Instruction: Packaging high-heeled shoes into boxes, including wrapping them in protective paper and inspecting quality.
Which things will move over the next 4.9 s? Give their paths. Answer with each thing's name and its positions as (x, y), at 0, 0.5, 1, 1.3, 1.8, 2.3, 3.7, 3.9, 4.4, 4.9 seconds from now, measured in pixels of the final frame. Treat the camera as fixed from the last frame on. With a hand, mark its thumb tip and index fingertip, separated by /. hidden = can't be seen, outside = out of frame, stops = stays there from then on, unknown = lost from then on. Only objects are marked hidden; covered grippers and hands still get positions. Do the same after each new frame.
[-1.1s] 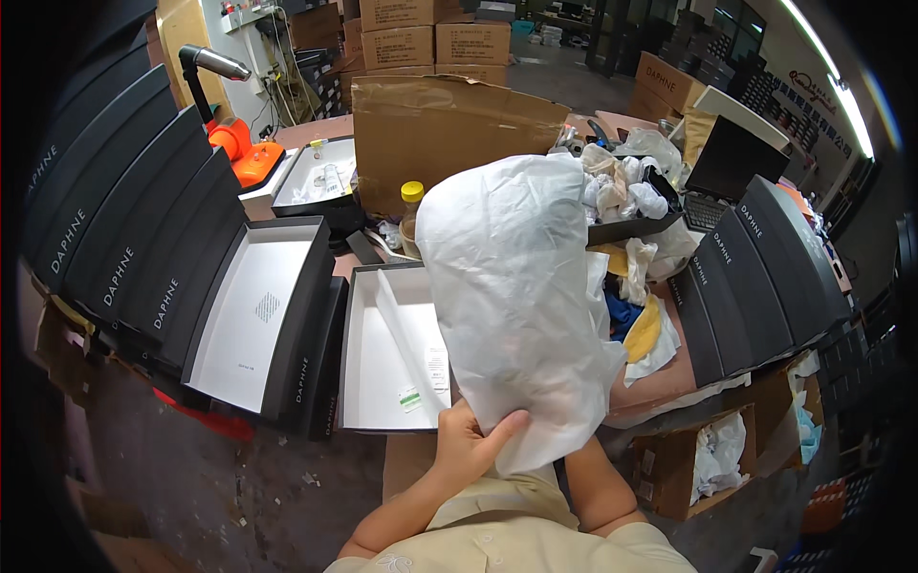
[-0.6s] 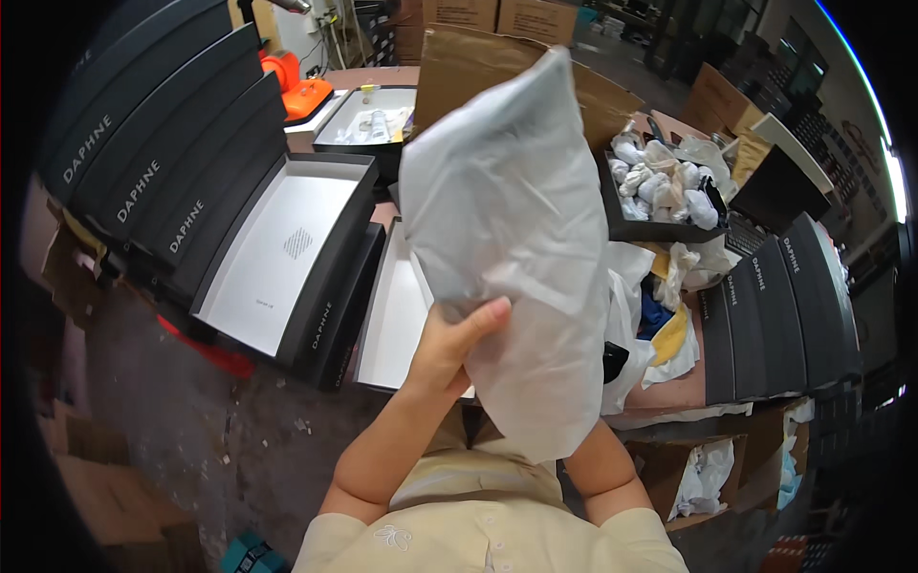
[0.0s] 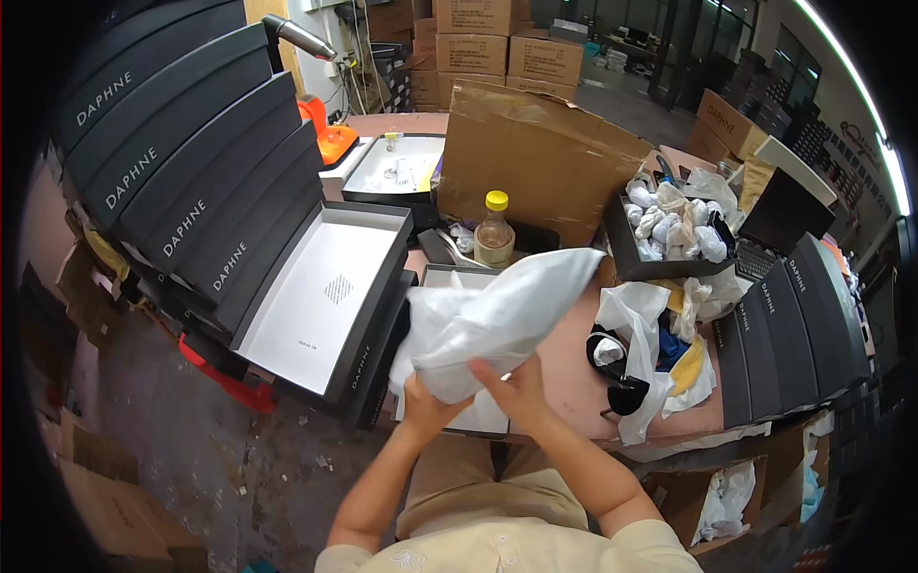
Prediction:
shoe wrapped in white bag: (488, 322) (445, 360) (444, 375) stops
white protective shoe bag: (637, 337) (637, 337) (697, 314) (695, 315) (511, 312) (565, 329) (600, 373) (610, 368) (658, 385) (643, 434)
black high-heeled shoe: (612, 368) (612, 368) (612, 368) (614, 366) (616, 363) (624, 453) (591, 448) (604, 421) hidden hidden
left hand: (473, 384)/(454, 354) (440, 434)/(430, 419) (586, 414)/(588, 349) (621, 428)/(636, 400) (437, 342)/(470, 309) (537, 307)/(561, 289) (564, 363)/(577, 347) (576, 379)/(583, 365) (640, 413)/(654, 396) (736, 325)/(741, 345)
right hand: (467, 366)/(481, 326) (449, 402)/(455, 378) (721, 318)/(719, 322) (708, 289)/(699, 285) (607, 418)/(615, 390) (701, 544)/(688, 507) (686, 459)/(651, 438) (661, 444)/(638, 432) (628, 419)/(612, 404) (725, 418)/(760, 358)

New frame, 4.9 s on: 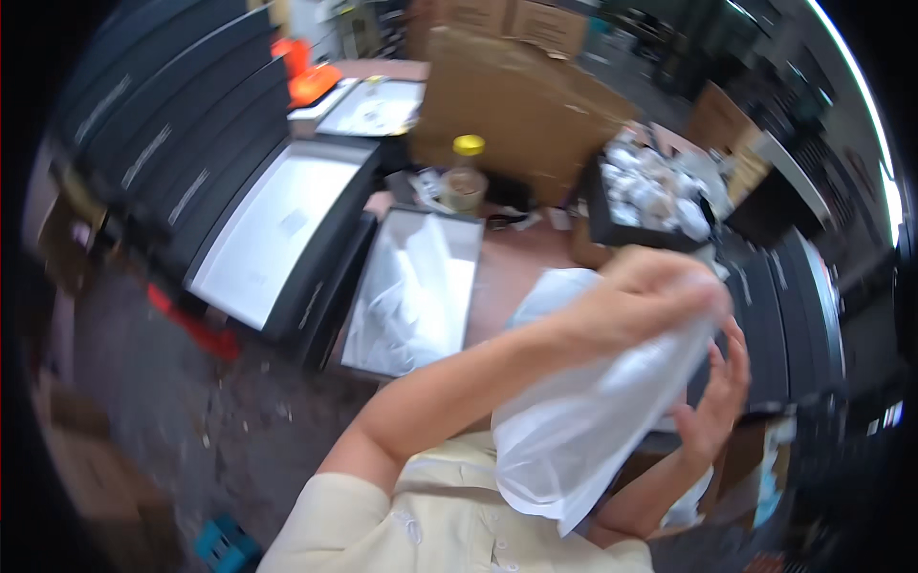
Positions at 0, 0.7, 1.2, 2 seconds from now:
white protective shoe bag: (595, 401) (592, 336) (576, 380) (431, 300)
left hand: (712, 292)/(715, 317) (608, 495)/(663, 424) (537, 349)/(533, 345) (404, 309)/(398, 266)
right hand: (691, 397)/(734, 337) (587, 413)/(611, 356) (627, 346)/(605, 309) (422, 290)/(421, 257)

